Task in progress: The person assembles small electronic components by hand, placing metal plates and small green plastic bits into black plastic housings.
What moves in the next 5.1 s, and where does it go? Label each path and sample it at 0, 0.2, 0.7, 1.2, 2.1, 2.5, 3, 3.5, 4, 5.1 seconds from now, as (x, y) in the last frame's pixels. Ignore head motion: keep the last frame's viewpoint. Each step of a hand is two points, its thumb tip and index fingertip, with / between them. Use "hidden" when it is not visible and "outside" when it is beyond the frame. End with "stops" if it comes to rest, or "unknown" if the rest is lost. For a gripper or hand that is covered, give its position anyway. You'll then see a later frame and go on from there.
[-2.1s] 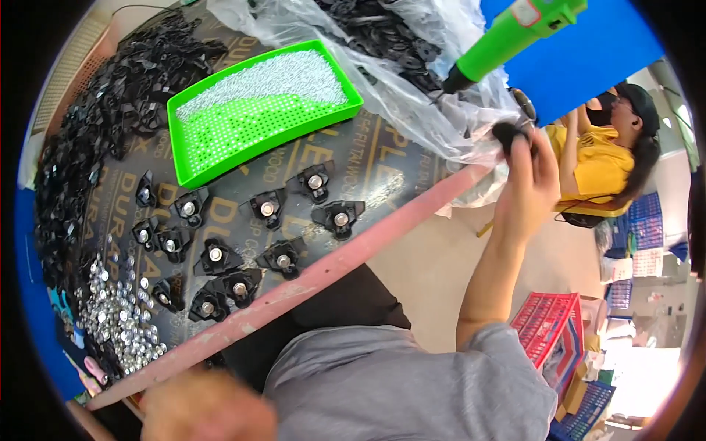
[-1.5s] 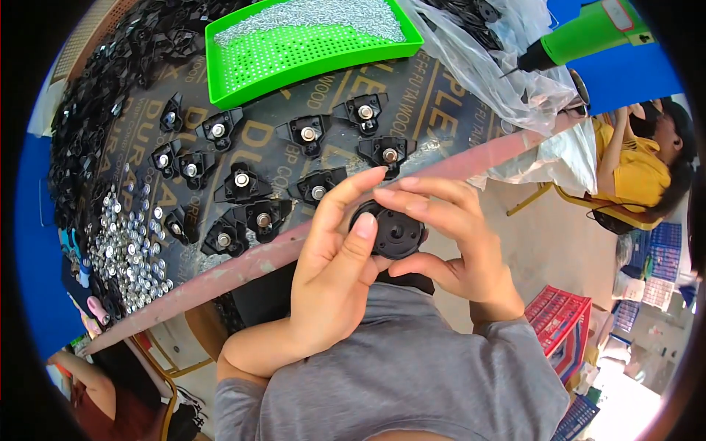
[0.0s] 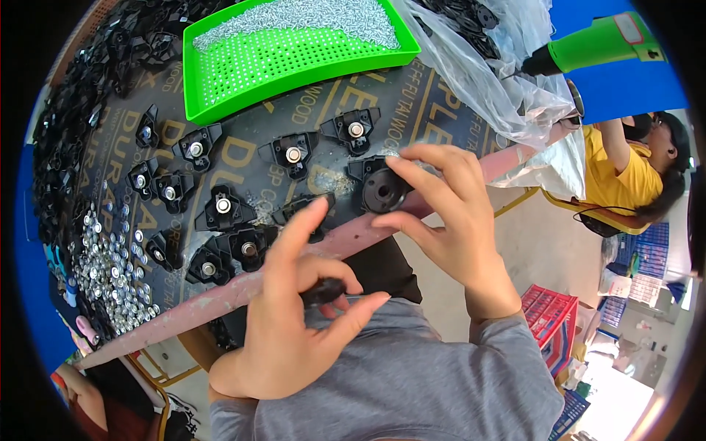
black plastic disc: (384, 190) (381, 179) (387, 174) stops
black plastic disc: (323, 291) (338, 296) (336, 284) (335, 282) (333, 279) (323, 298) (312, 226) (312, 220) stops
left hand: (369, 304)/(315, 203) (382, 309)/(342, 214) (371, 308)/(352, 223) (368, 314)/(355, 236) (340, 298)/(299, 244) (335, 299)/(293, 245) (296, 263)/(240, 196) (280, 232)/(264, 175) (295, 224)/(271, 167) (294, 265)/(264, 213)
right hand: (386, 224)/(397, 159) (385, 210)/(394, 152) (392, 203)/(396, 148) (380, 194)/(384, 146) (360, 268)/(368, 246) (365, 294)/(321, 269) (345, 243)/(312, 195) (341, 239)/(312, 194) (342, 242)/(314, 195) (468, 33)/(471, 22)

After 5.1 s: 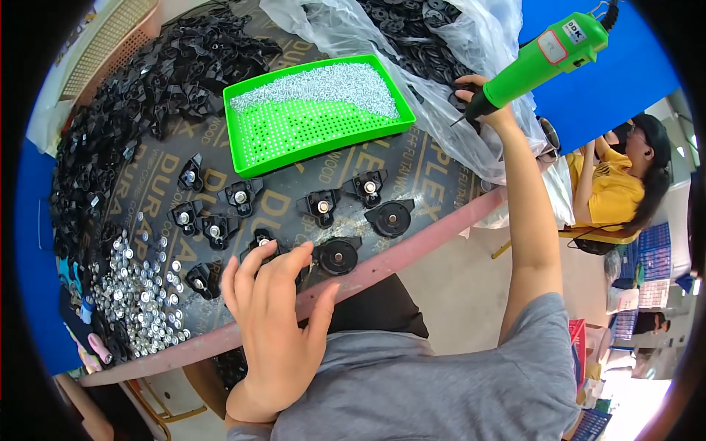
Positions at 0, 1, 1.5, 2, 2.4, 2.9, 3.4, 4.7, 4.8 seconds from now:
black plastic disc: hidden hidden (385, 301) (418, 254) (388, 178) (365, 159) (370, 176) (365, 176) (365, 177)
bunch of black plastic discs: hidden (385, 310) (374, 319) (362, 338) (388, 331) (385, 322) stops
left hand: (326, 292)/(306, 248) (343, 261)/(402, 244) (325, 269)/(394, 263) (369, 315)/(384, 309) (407, 323)/(414, 322) (404, 311)/(412, 313) (398, 305)/(405, 310) stops
right hand: (455, 92)/(458, 81) (389, 324)/(382, 284) (393, 319)/(401, 310) (446, 266)/(443, 258) (396, 196)/(396, 153) (371, 180)/(367, 150) (382, 196)/(372, 160) (369, 197)/(365, 154) (368, 197)/(365, 152)

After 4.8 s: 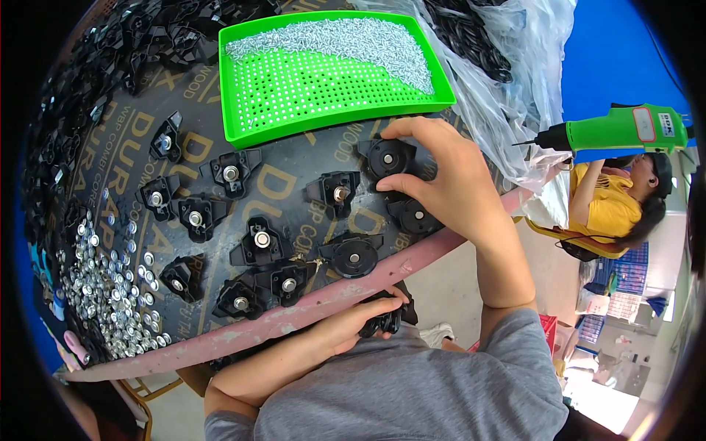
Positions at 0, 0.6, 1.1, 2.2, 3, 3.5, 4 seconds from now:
black plastic disc: hidden (415, 306) (425, 302) (351, 189) (342, 194) (334, 193) (334, 193)
bunch of black plastic discs: (381, 316) (382, 327) (376, 331) (362, 337) (366, 336) (365, 336) (355, 351)
left hand: (399, 300)/(404, 302) (400, 314)/(422, 293) (391, 311)/(410, 305) (389, 332)/(388, 326) (392, 334)/(394, 328) (377, 321)/(387, 329) (379, 346)/(380, 331)
right hand: (388, 181)/(394, 129) (425, 318)/(413, 292) (437, 310)/(442, 294) (355, 213)/(348, 163) (359, 216)/(332, 174) (358, 225)/(340, 160) (377, 335)/(379, 319)

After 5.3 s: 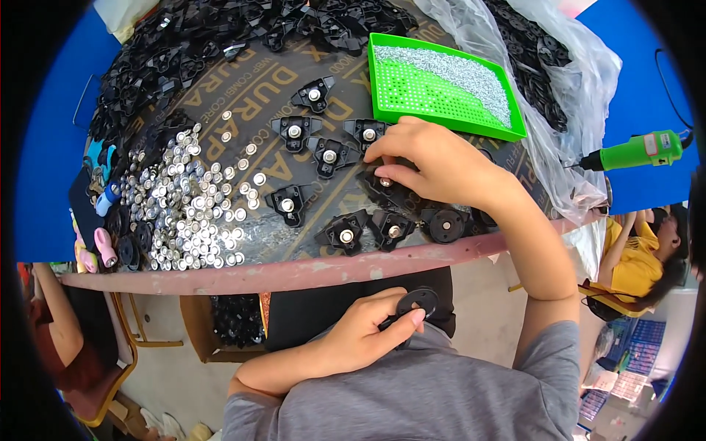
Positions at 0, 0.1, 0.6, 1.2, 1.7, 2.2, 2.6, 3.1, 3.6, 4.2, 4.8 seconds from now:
black plastic disc: (417, 304) (418, 306) (417, 306) (415, 302) (407, 309) (357, 299) (333, 288) (342, 271) (350, 279) (358, 278) (376, 270)
round metal insert: (385, 180) (385, 177) hidden hidden hidden hidden hidden hidden hidden (371, 176) (371, 178)
black plastic housing: (386, 186) (386, 184) (392, 186) (393, 185) (388, 181) (388, 181) (379, 184) (378, 181) (370, 179) stops
left hand: (421, 317)/(415, 327) (422, 317)/(417, 328) (420, 319)/(417, 328) (420, 316)/(415, 327) (409, 321)/(406, 332) (366, 313)/(368, 321) (346, 298)/(342, 294) (349, 281)/(342, 270) (356, 291)/(332, 291) (366, 294)/(345, 290) (369, 300)/(372, 280)
right hand: (385, 178)/(374, 164) (386, 174)/(378, 159) (404, 174)/(405, 163) (395, 202)/(382, 175) (424, 179)/(427, 159) (408, 180)/(410, 170) (399, 201)/(398, 185) (400, 195)/(397, 187) (376, 177)/(380, 167) (380, 170)/(380, 160) (396, 273)/(393, 261)

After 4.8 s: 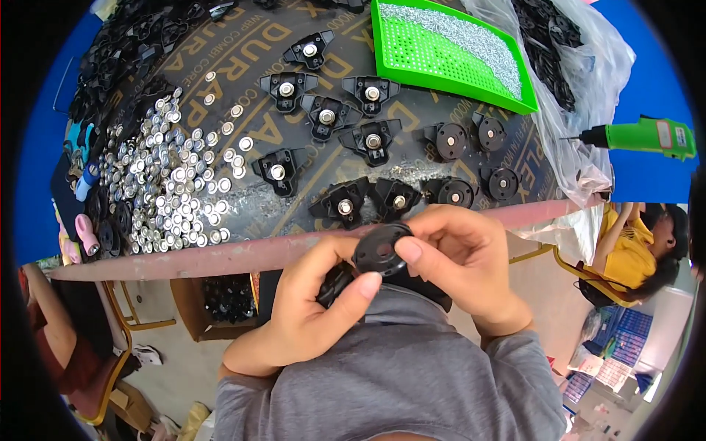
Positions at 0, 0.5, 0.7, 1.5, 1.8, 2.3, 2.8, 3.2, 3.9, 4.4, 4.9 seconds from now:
black plastic disc: (383, 249) (391, 279) (428, 275) (405, 255) (418, 218) (397, 201) stops
black plastic disc: hidden hidden hidden hidden hidden hidden hidden (364, 276) (453, 220) (457, 254) (401, 194)
bunch of black plastic discs: (334, 284) (355, 302) (361, 297) (359, 286) (341, 286) (363, 288) (352, 305) (365, 305) (398, 245) (376, 276) (254, 279)
left hand: (371, 280)/(373, 256) (382, 288)/(372, 282) (401, 292)/(396, 269) (385, 268)/(377, 265) (374, 273)/(366, 227) (389, 279)/(371, 212) (384, 301)/(381, 258) (385, 267)/(385, 236) (457, 232)/(441, 212) (423, 267)/(424, 258) (296, 261)/(280, 236)
right hand: (403, 250)/(399, 236) (394, 303)/(393, 266) (408, 291)/(427, 265) (406, 271)/(419, 240) (408, 242)/(439, 199) (391, 226)/(413, 183) (397, 234)/(419, 183) (389, 301)/(399, 269) (464, 246)/(474, 224) (423, 286)/(468, 226) (383, 227)/(409, 158)

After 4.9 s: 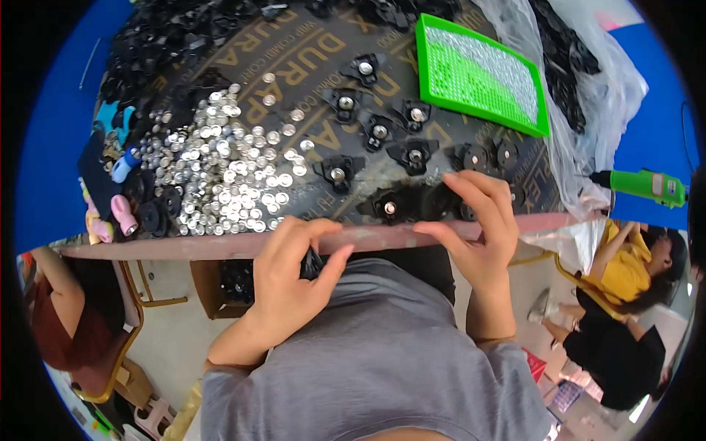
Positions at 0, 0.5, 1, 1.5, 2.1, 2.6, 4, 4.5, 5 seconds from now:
black plastic disc: (437, 203) (407, 211) (394, 208) (419, 230) (395, 257) (390, 247) hidden hidden hidden
black plastic disc: hidden hidden hidden hidden hidden hidden (360, 259) (352, 212) (347, 228)
bunch of black plastic discs: (310, 263) (322, 267) (335, 270) (349, 273) (349, 275) (349, 276) (331, 259) (307, 243) (306, 253)
left hand: (345, 249)/(337, 229) (359, 226)/(360, 202) (359, 222)/(358, 199) (395, 275)/(393, 236) (410, 279)/(390, 255) (383, 269)/(372, 245) (351, 258)/(359, 206) (339, 230)/(329, 228) (346, 241)/(328, 223)
right hand: (419, 227)/(447, 177) (393, 243)/(414, 195) (385, 238)/(402, 187) (392, 265)/(424, 199) (384, 289)/(406, 255) (402, 264)/(398, 226) (373, 255)/(366, 240) (368, 212)/(376, 203) (363, 231)/(354, 204)

